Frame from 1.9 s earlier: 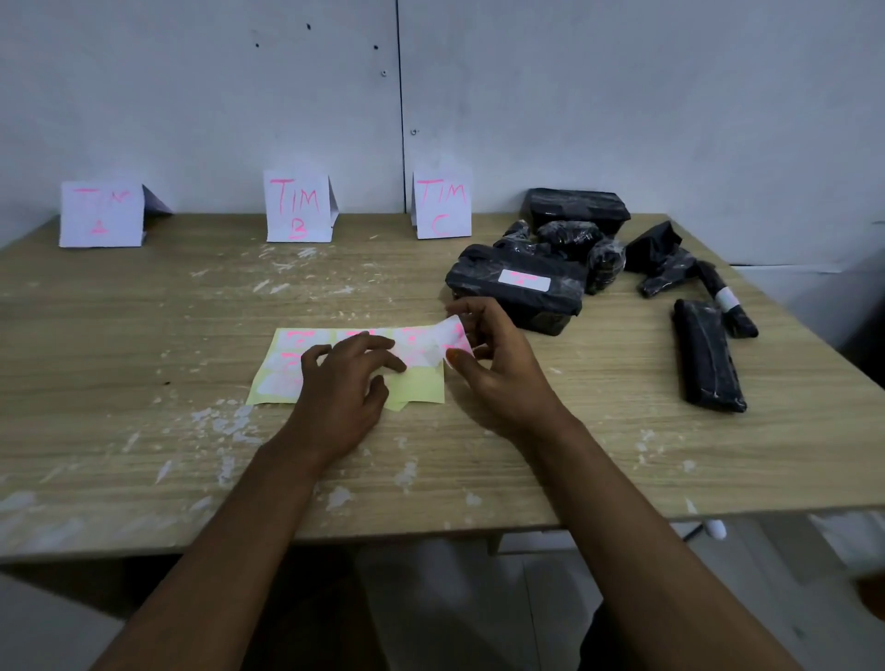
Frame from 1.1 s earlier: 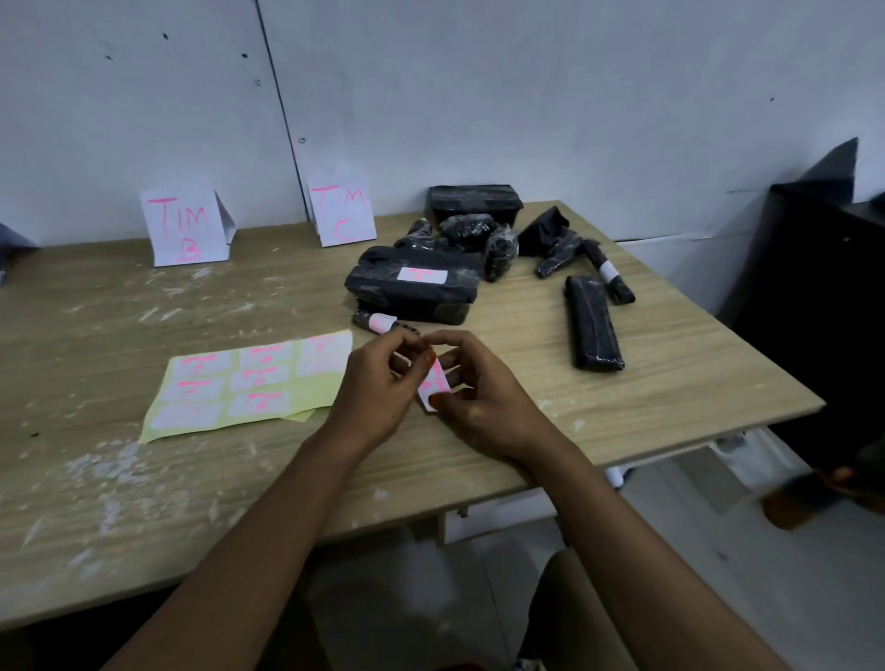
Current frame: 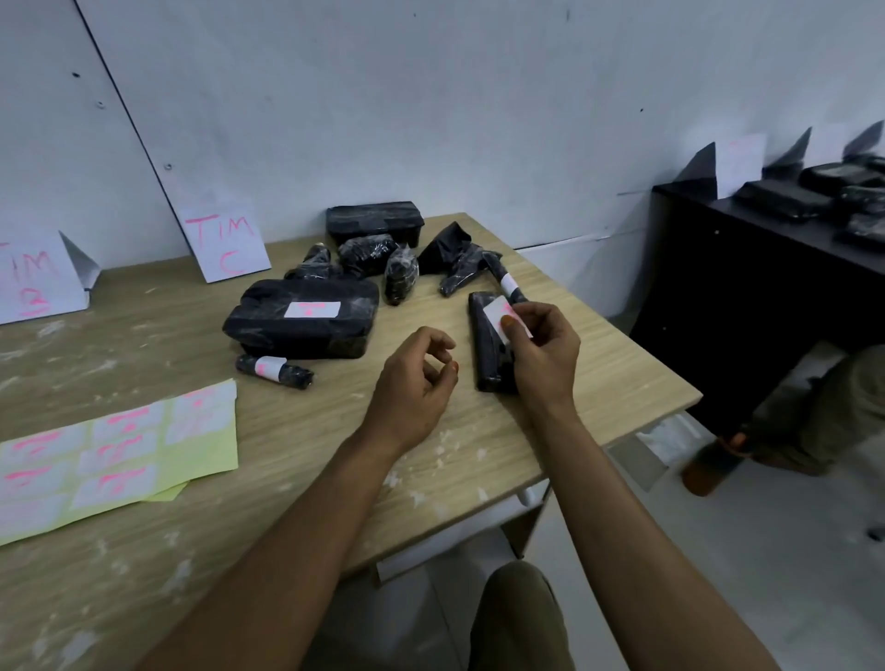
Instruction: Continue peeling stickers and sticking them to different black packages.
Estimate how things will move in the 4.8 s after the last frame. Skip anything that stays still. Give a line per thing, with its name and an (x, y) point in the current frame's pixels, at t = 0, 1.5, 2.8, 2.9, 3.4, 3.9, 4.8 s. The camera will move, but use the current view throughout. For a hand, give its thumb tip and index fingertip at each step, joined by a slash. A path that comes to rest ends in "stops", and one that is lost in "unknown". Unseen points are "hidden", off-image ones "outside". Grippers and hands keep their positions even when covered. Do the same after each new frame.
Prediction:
white sticker with pink writing: (505, 318) (443, 350) (394, 387) (394, 387) (392, 390) (391, 395) (379, 395)
long flat black package: (489, 344) (410, 388) (400, 408) (400, 408) (398, 411) (396, 410) (387, 414)
left hand: (453, 364)/(454, 349) (383, 406)/(380, 390) (366, 381)/(366, 398) (369, 384)/(365, 398) (364, 382)/(361, 400) (367, 392)/(359, 404) (384, 395)/(378, 383)
right hand: (508, 318)/(512, 310) (445, 347)/(446, 319) (411, 367)/(410, 360) (411, 368)/(409, 363) (409, 370)/(407, 364) (406, 379)/(410, 345) (389, 386)/(387, 377)

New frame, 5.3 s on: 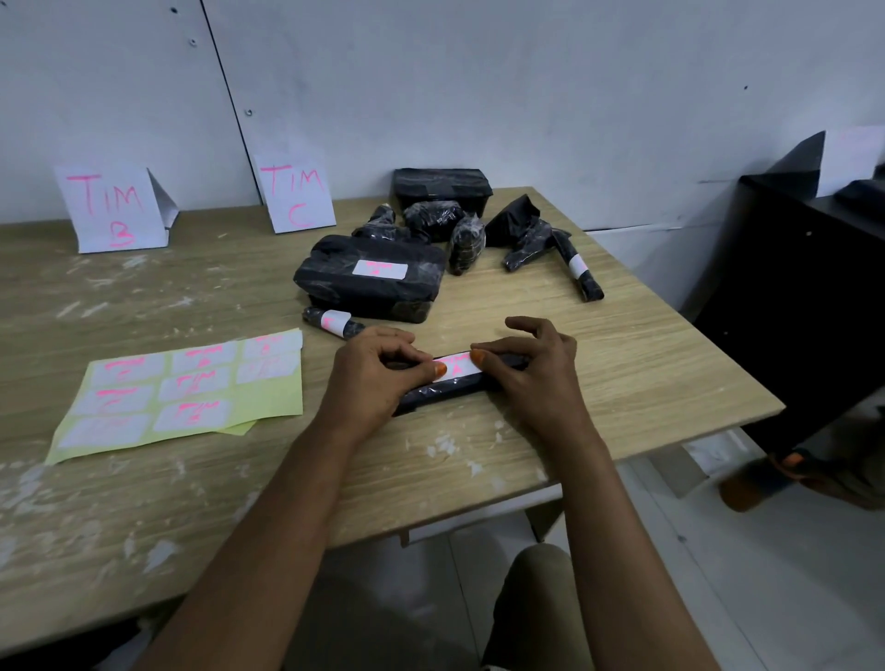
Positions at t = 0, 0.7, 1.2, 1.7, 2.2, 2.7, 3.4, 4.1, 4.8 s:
white sticker with pink writing: (458, 365) (462, 364) (458, 365) (463, 351) (457, 336) (449, 326) stops
yellow sticker sheet: (182, 392) (182, 392) (182, 392) (182, 392) (182, 392) (182, 392) (181, 393) (168, 409) (174, 412)
long flat black package: (458, 380) (458, 380) (459, 380) (460, 363) (453, 345) (447, 338) (456, 340) stops
left hand: (440, 370)/(433, 356) (440, 365)/(431, 352) (435, 368)/(430, 361) (422, 348)/(415, 341) (387, 348)/(362, 315) (382, 343)/(374, 315) (237, 366)/(243, 348) (236, 385)/(233, 348) (260, 398)/(240, 352)
right hand: (474, 351)/(474, 343) (489, 345)/(478, 330) (482, 347)/(477, 339) (495, 339)/(492, 332) (484, 349)/(501, 318) (473, 342)/(499, 311) (303, 367)/(309, 359) (291, 361)/(298, 339) (301, 358)/(307, 358)

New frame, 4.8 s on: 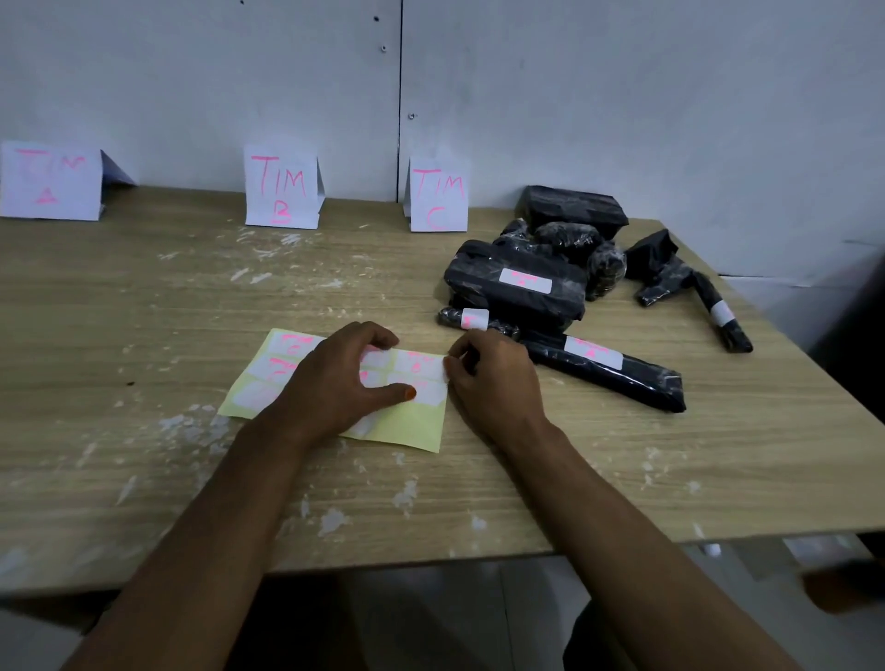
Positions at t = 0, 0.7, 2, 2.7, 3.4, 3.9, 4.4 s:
white sticker with pink writing: (425, 390) (425, 390) (412, 391) (417, 382) (420, 389) (416, 382) (416, 363)
left hand: (414, 390)/(398, 342) (416, 395)/(405, 355) (429, 432)/(417, 360) (427, 430)/(418, 355) (431, 416)/(416, 360) stops
right hand: (449, 358)/(454, 359) (459, 371)/(447, 357) (435, 384)/(439, 390) (439, 362)/(442, 372) (436, 395)/(438, 389) (436, 374)/(437, 377) (436, 345)/(433, 348)

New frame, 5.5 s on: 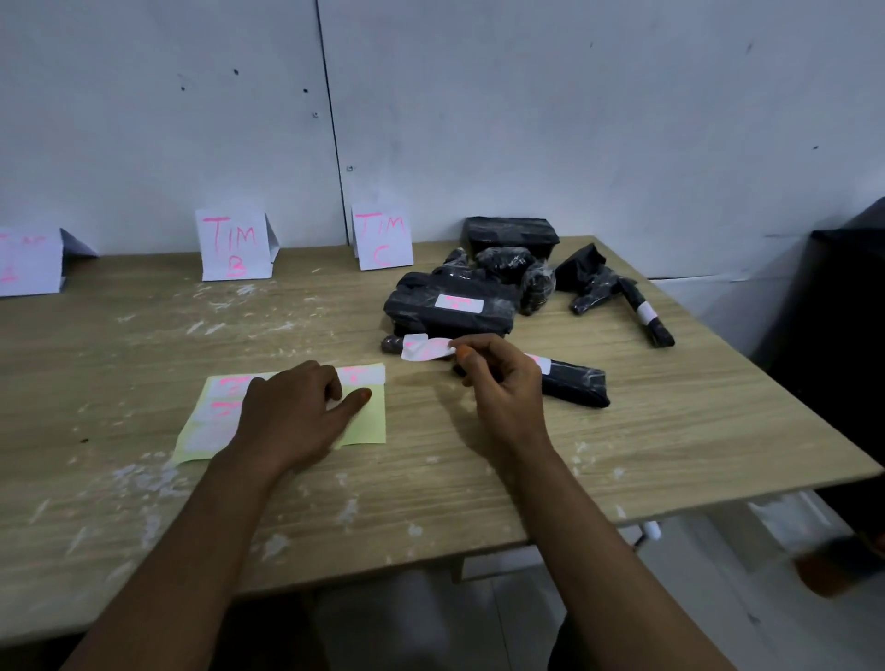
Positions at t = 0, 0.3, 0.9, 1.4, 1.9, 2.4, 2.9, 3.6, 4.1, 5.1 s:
white sticker with pink writing: (429, 349) (456, 349) (591, 326) (609, 290) (578, 275) (589, 257) (585, 260) (583, 265) (577, 268) (604, 296)
shiny oval black package: (536, 286) (536, 286) (536, 286) (540, 283) (544, 279) (558, 288) (560, 292) (564, 303) (563, 312) (581, 339)
left hand: (365, 387)/(337, 402) (421, 340)/(421, 350) (589, 295)/(586, 299) (578, 256)/(585, 255) (554, 277)/(542, 261) (567, 300)/(568, 276) (565, 311)/(561, 261) (559, 313)/(566, 265) (559, 317)/(557, 254) (578, 354)/(577, 270)
right hand: (461, 350)/(451, 347) (498, 332)/(479, 345) (610, 327)/(608, 319) (629, 298)/(623, 286) (591, 284)/(589, 275) (587, 287)/(598, 264) (577, 289)/(594, 264) (597, 285)/(598, 265) (595, 279)/(593, 270) (607, 330)/(618, 299)

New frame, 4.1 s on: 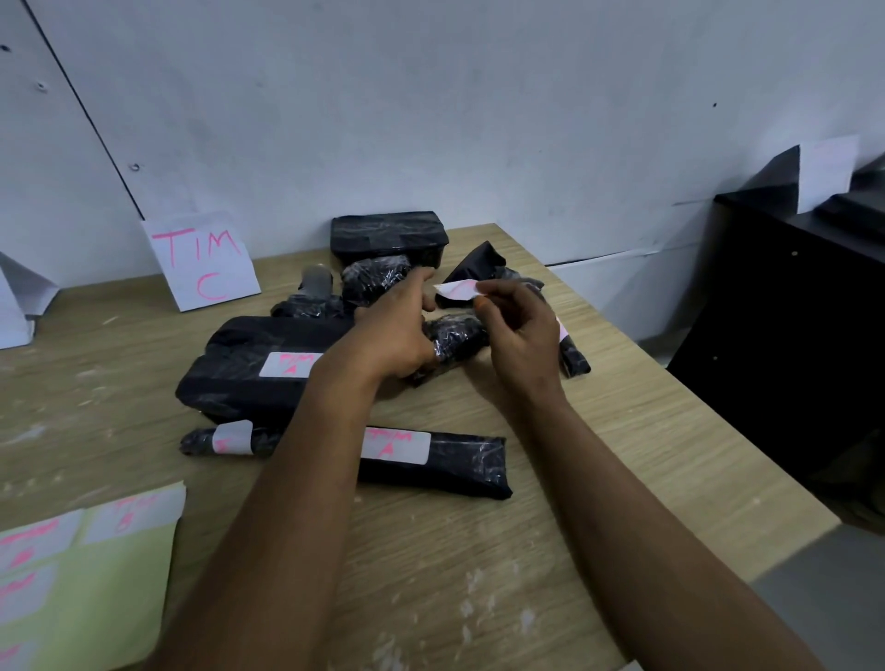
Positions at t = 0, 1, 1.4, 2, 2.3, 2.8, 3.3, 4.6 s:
white sticker with pink writing: (458, 289) (490, 336) (480, 351) (469, 378) (471, 385) (468, 380) (461, 380) (478, 374)
shiny oval black package: (455, 340) (473, 388) (473, 384) (477, 396) (474, 389) (476, 398) stops
left hand: (444, 358)/(434, 269) (466, 419)/(452, 301) (465, 409)/(446, 286) (482, 395)/(458, 308) (489, 400)/(463, 315) (447, 375)/(451, 312) (449, 372)/(454, 314) (455, 377)/(455, 323)
right hand: (482, 303)/(479, 290) (499, 382)/(507, 339) (510, 354)/(500, 348) (498, 384)/(485, 363) (500, 379)/(485, 370) (495, 382)/(475, 366) (478, 379)/(473, 368) (493, 363)/(493, 350)

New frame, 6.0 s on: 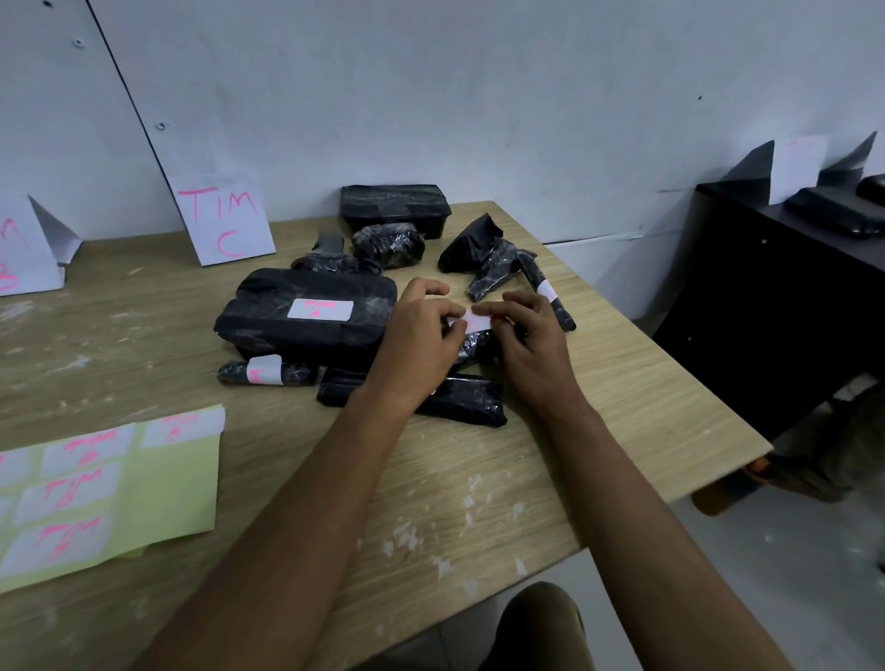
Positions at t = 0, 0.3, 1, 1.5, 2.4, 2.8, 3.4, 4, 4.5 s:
white sticker with pink writing: (476, 321) (477, 321) (479, 324) (481, 323) (488, 320) (497, 315) hidden hidden (491, 314)
shiny oval black package: (477, 343) (477, 343) (480, 344) (485, 345) (504, 359) (479, 353) (426, 343) stops
small lumpy black package: (328, 263) (328, 263) (328, 263) (328, 263) (328, 263) (328, 263) (328, 263) (339, 262) (437, 279)
left hand: (462, 317)/(461, 304) (461, 319)/(460, 304) (459, 320)/(473, 303) (464, 322)/(479, 303) (459, 342)/(473, 325) (379, 318)/(380, 312) (359, 311)/(361, 305) (370, 313)/(367, 311) (373, 315)/(371, 319)
right hand: (500, 317)/(475, 306) (499, 319)/(484, 304) (498, 321)/(484, 307) (503, 322)/(496, 311) (490, 334)/(500, 316) (481, 311)/(491, 295) (394, 263)/(387, 263) (391, 261)/(360, 267) (483, 266)/(445, 269)

